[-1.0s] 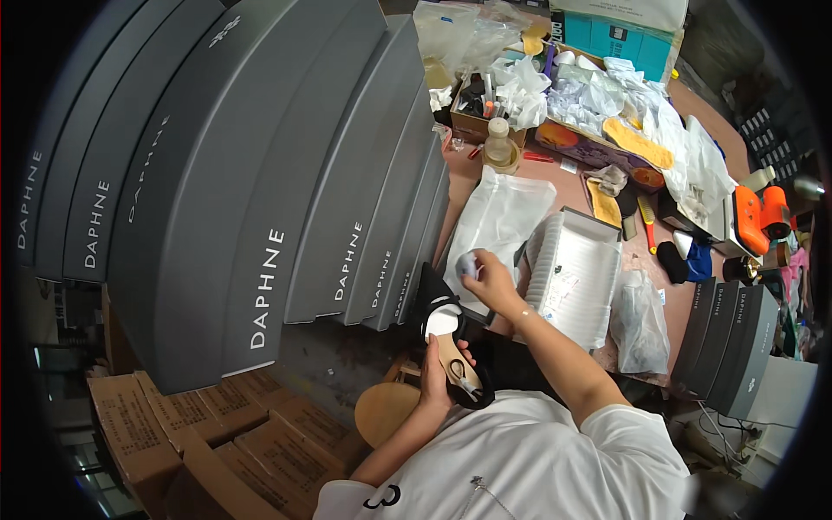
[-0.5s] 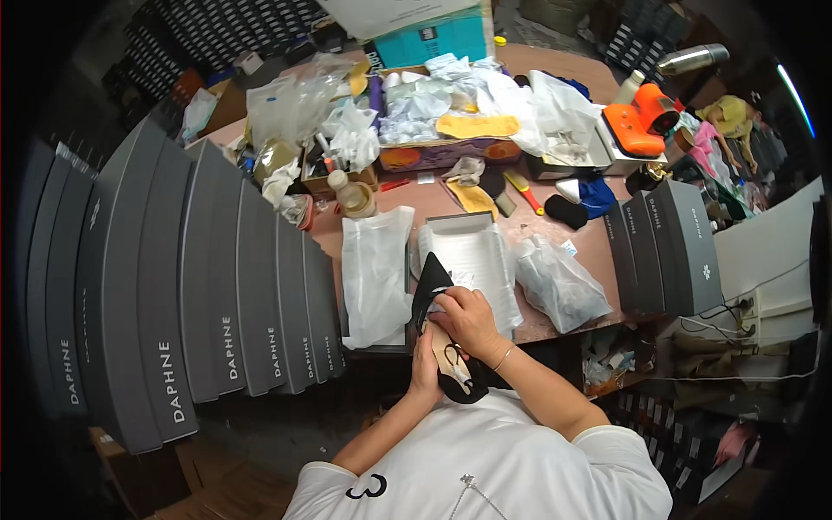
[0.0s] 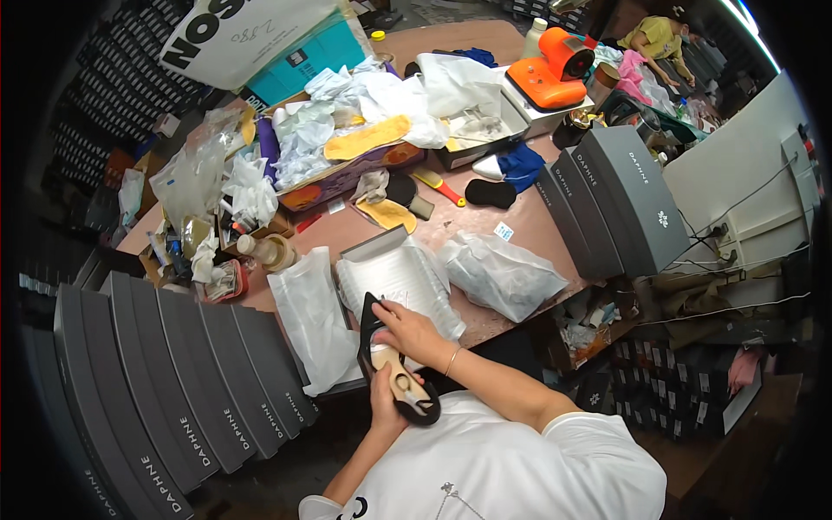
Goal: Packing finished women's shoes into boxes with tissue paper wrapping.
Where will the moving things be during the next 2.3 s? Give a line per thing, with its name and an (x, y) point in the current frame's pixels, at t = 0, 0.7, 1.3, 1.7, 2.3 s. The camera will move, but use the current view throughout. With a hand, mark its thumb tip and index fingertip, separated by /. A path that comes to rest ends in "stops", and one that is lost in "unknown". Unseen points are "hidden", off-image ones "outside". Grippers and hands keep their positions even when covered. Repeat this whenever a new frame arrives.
black pointed slingback shoe: (387, 361) (297, 351) stops
white translucent shoe bag: (502, 276) (431, 282) (378, 364) (354, 290) (305, 242)
black pointed slingback shoe: hidden hidden (415, 325) (460, 281) (496, 228)
left hand: (385, 365)/(403, 367) (422, 336)/(419, 324) (323, 337)/(350, 330) (246, 306)/(271, 282) (219, 313)/(241, 280)
right hand: (379, 338)/(376, 306) (428, 321)/(436, 316) (428, 342)/(399, 301) (455, 305)/(459, 275) (515, 258)/(509, 263)

